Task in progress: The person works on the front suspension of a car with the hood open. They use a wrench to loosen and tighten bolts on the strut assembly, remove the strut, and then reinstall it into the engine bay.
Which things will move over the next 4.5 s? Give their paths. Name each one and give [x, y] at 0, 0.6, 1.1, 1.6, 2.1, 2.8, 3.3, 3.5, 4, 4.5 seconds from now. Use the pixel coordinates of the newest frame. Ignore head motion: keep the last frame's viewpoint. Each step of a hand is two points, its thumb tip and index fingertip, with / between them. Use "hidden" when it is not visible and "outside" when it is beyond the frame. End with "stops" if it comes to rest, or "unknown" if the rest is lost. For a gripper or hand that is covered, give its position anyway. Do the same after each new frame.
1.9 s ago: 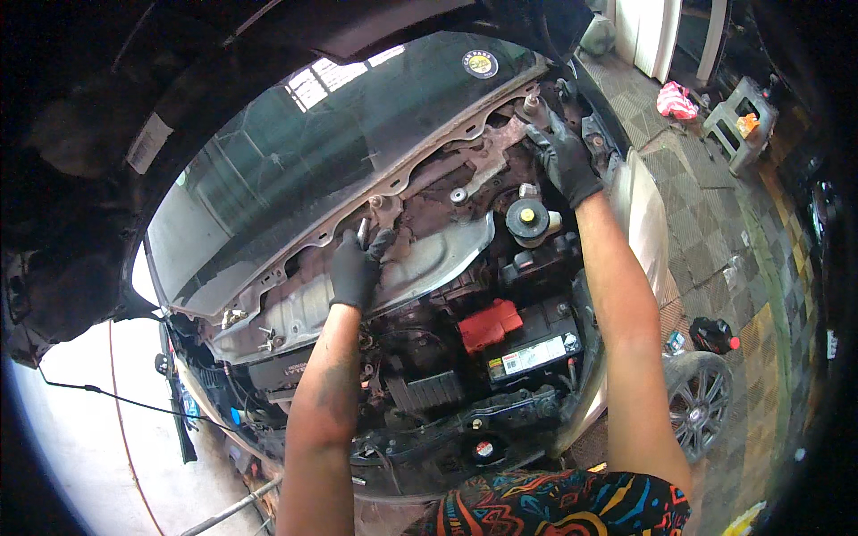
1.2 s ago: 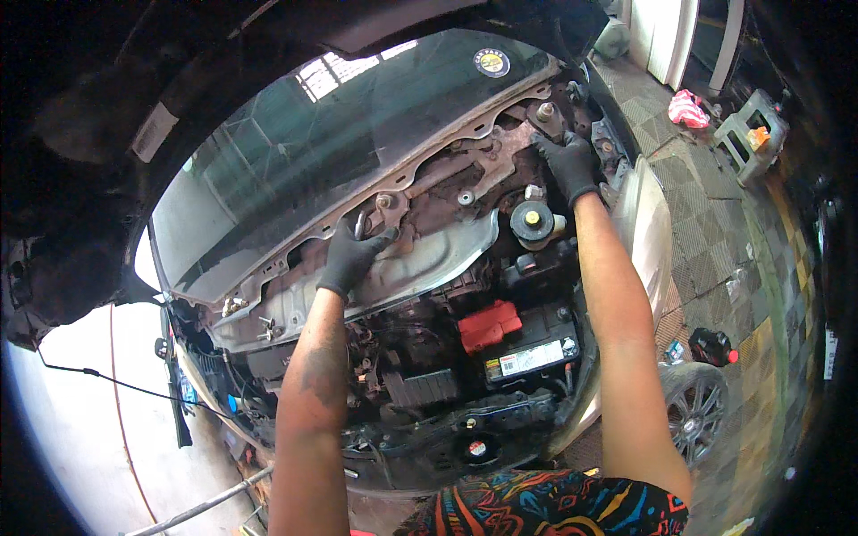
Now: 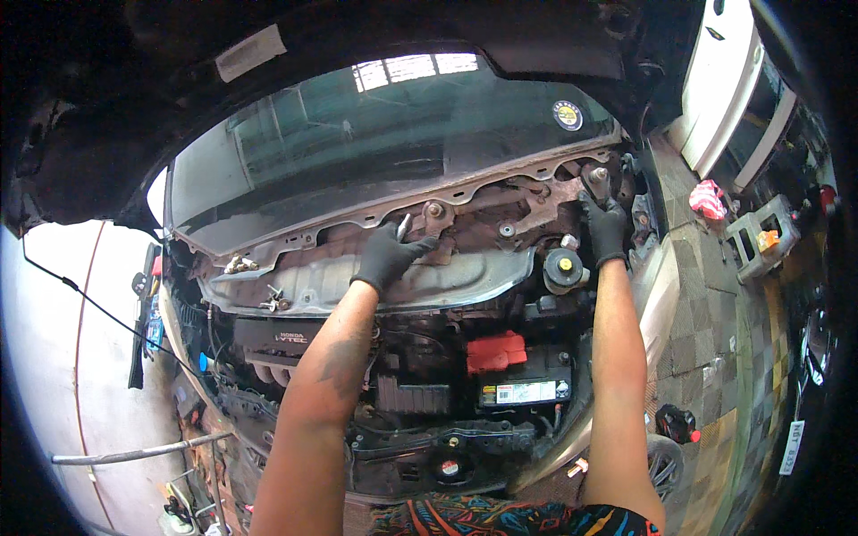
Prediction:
metal wiper linkage assembly with motor: [516, 206] [517, 201] [526, 198] [524, 212] [539, 228] [527, 220] [527, 234] [520, 247] [485, 376] [408, 464]
chrome deep socket: [404, 226] [408, 224] [418, 220] [408, 228] [415, 228] [413, 226] [430, 259] [423, 289] [368, 416] [315, 471]
left hand: [437, 242]/[404, 228] [439, 240]/[413, 216] [446, 247]/[415, 227] [439, 260]/[416, 235] [432, 271]/[408, 247] [444, 263]/[418, 243] [458, 292]/[419, 275] [457, 325]/[413, 308] [401, 449]/[361, 403] [345, 500]/[323, 465]
right hand: [586, 196]/[590, 195] [590, 195]/[605, 186] [598, 165]/[594, 162] [615, 175]/[620, 161] [628, 198]/[636, 184] [616, 193]/[632, 164] [617, 191]/[626, 158] [620, 188]/[628, 156] [627, 328]/[634, 302] [517, 458]/[531, 434]

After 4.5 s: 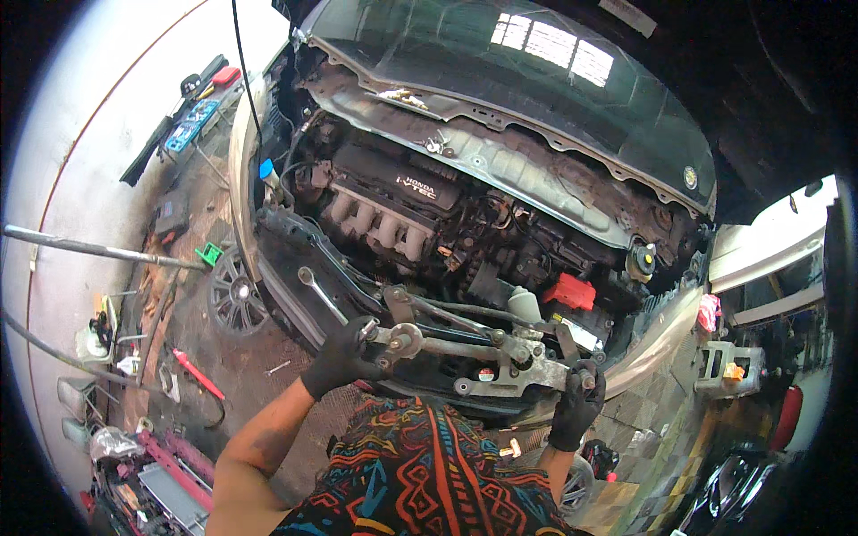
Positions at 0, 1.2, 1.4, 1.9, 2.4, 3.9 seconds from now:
metal wiper linkage assembly with motor: [485, 350] [487, 354] [482, 355] [472, 364] [481, 353] [481, 357]
chrome deep socket: [367, 330] [405, 323] [400, 326] [400, 335] [401, 322] [389, 321]
left hand: [388, 372]/[377, 326] [407, 350]/[415, 312] [405, 350]/[410, 313] [402, 349]/[404, 310] [402, 340]/[411, 307] [404, 357]/[403, 322]
right hand: [576, 376]/[589, 362] [555, 396]/[572, 377] [550, 408]/[566, 388] [520, 423]/[536, 405] [541, 412]/[552, 392] [552, 394]/[554, 386]

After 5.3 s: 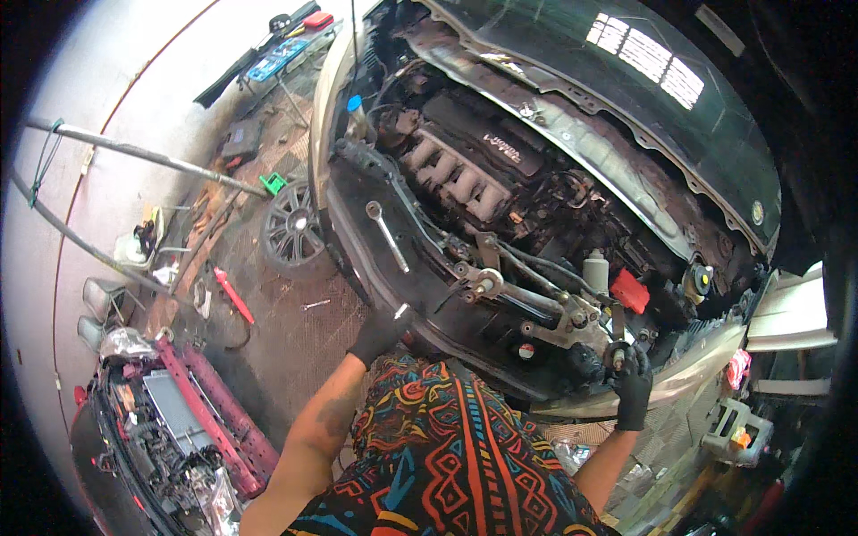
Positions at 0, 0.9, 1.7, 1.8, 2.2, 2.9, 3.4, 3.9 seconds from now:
chrome deep socket: [401, 312] [354, 204] [356, 215] [354, 213] hidden hidden hidden hidden
left hand: [413, 312]/[405, 326] [365, 206]/[365, 223] [358, 209]/[360, 219] stops
right hand: [628, 357]/[634, 345] [518, 202]/[541, 180] [559, 119]/[560, 116] [570, 125]/[571, 121] [578, 131]/[584, 126] [529, 122]/[531, 125] [524, 120]/[529, 117] [479, 167]/[483, 171]

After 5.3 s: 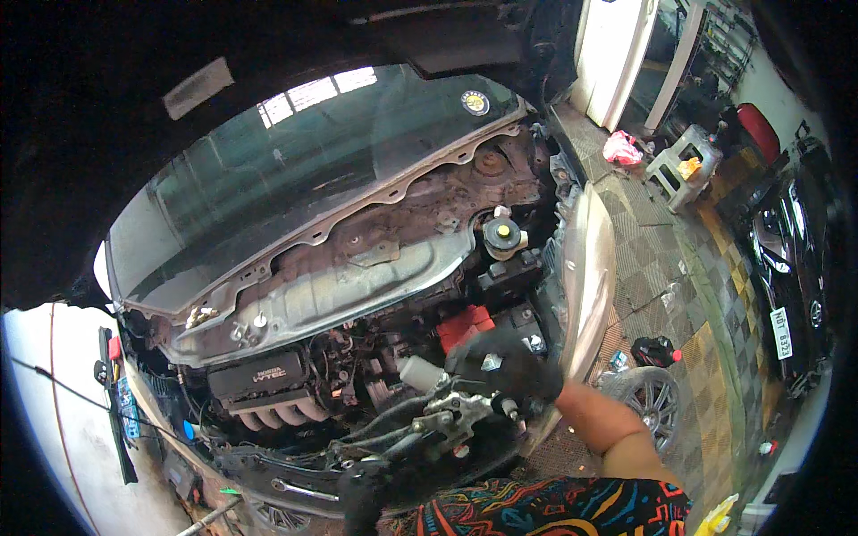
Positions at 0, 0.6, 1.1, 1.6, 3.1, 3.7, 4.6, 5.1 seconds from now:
chrome deep socket: hidden hidden hidden hidden hidden [329, 498] outside outside
left hand: [376, 470]/[379, 473] [320, 468]/[328, 470] [321, 470]/[330, 473] [323, 480]/[331, 483] [329, 506]/[335, 508] [333, 491]/[347, 490] [369, 535]/[377, 535] [361, 530]/[371, 533]
right hand: [463, 371]/[454, 355] [488, 196]/[485, 189] [482, 206]/[477, 201] [476, 203]/[485, 197] [472, 201]/[485, 192] [539, 349]/[533, 339] [505, 330]/[502, 331] [524, 315]/[521, 294]

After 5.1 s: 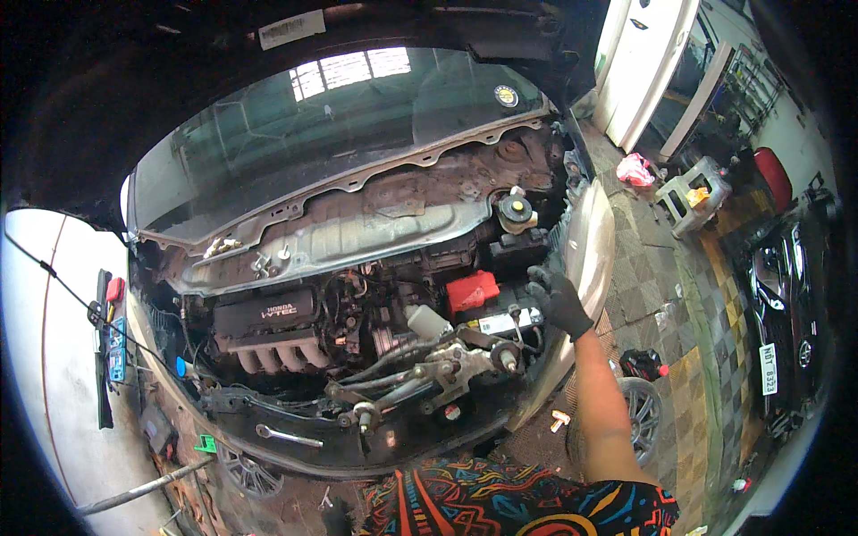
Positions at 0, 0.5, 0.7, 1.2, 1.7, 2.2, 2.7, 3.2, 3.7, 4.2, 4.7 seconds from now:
chrome deep socket: [327, 501] [325, 492] [332, 496] [331, 490] [331, 489] [336, 490] [335, 490] [331, 476] [324, 449] [284, 420] [280, 420]
left hand: [336, 493]/[345, 498] [336, 488]/[343, 497] [340, 492]/[349, 500] [343, 487]/[349, 497] [338, 483]/[348, 492] [347, 487]/[353, 495] [343, 487]/[352, 494] [336, 485]/[344, 490] [331, 445]/[333, 448] [296, 415]/[299, 425] [294, 417]/[299, 426]
right hand: [530, 287]/[530, 268] [499, 180]/[504, 181] [506, 179]/[509, 176] [509, 176]/[515, 172] [508, 182]/[513, 178] [432, 208]/[434, 199] [416, 207]/[412, 192] [438, 282]/[421, 253] [413, 478]/[393, 464] [432, 462]/[422, 443] [412, 469]/[403, 450]

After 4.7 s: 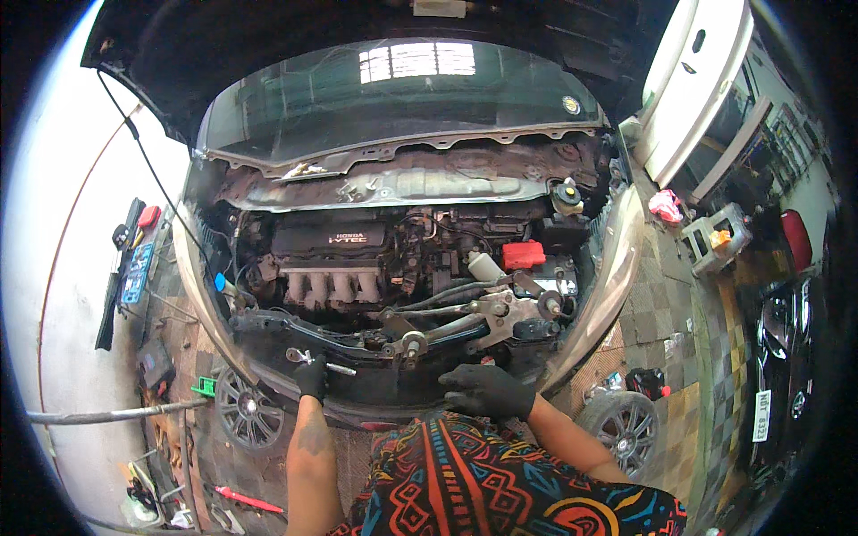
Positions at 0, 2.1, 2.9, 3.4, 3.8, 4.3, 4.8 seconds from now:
chrome deep socket: [307, 356] [326, 366] [318, 366] stops
left hand: [322, 355]/[324, 366] [336, 362]/[342, 374] [331, 364]/[334, 377] [326, 364]/[329, 375] stops
right hand: [452, 399]/[445, 381] [420, 401]/[401, 381] [474, 361]/[469, 359] [459, 350]/[462, 341] [458, 356]/[459, 356] [464, 353]/[463, 353] [557, 315]/[541, 309]

